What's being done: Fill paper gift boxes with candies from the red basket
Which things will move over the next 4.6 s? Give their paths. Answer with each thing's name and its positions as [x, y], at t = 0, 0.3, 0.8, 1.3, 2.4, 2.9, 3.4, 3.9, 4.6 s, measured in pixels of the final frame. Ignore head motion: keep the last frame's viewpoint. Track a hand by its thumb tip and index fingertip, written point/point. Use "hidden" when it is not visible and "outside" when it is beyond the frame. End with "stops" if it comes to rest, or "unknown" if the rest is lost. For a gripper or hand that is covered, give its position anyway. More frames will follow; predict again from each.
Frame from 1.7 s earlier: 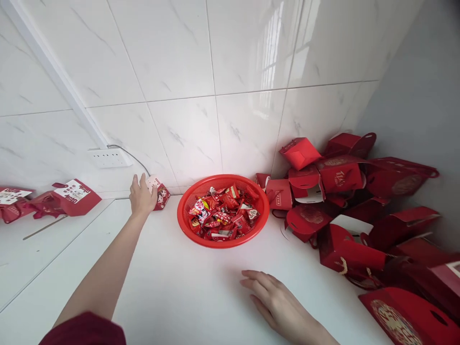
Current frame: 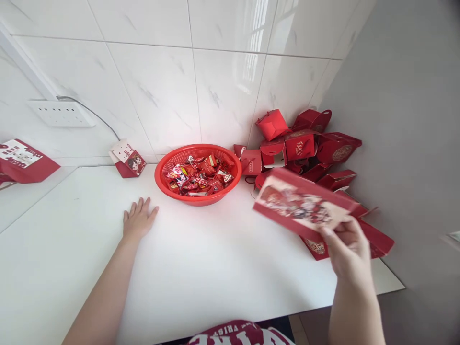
red paper gift box with cream illustrated panel: [303, 206] [242, 248] [222, 229] [226, 229] [214, 219] [213, 224] [213, 226] [211, 220] [207, 215]
left hand: [156, 208]/[148, 199] [154, 212]/[148, 202] [178, 210]/[185, 203] [219, 221]/[228, 211] [201, 226]/[207, 230] [206, 210]/[214, 209] [206, 211]/[209, 220] [206, 218]/[210, 226] [197, 219]/[181, 229]
right hand: [323, 226]/[330, 223] [255, 226]/[250, 228] [227, 206]/[216, 212] [228, 228]/[218, 197] [224, 203]/[217, 204] [221, 210]/[220, 214] [222, 211]/[220, 215] [220, 215]/[220, 219] [228, 208]/[226, 212]

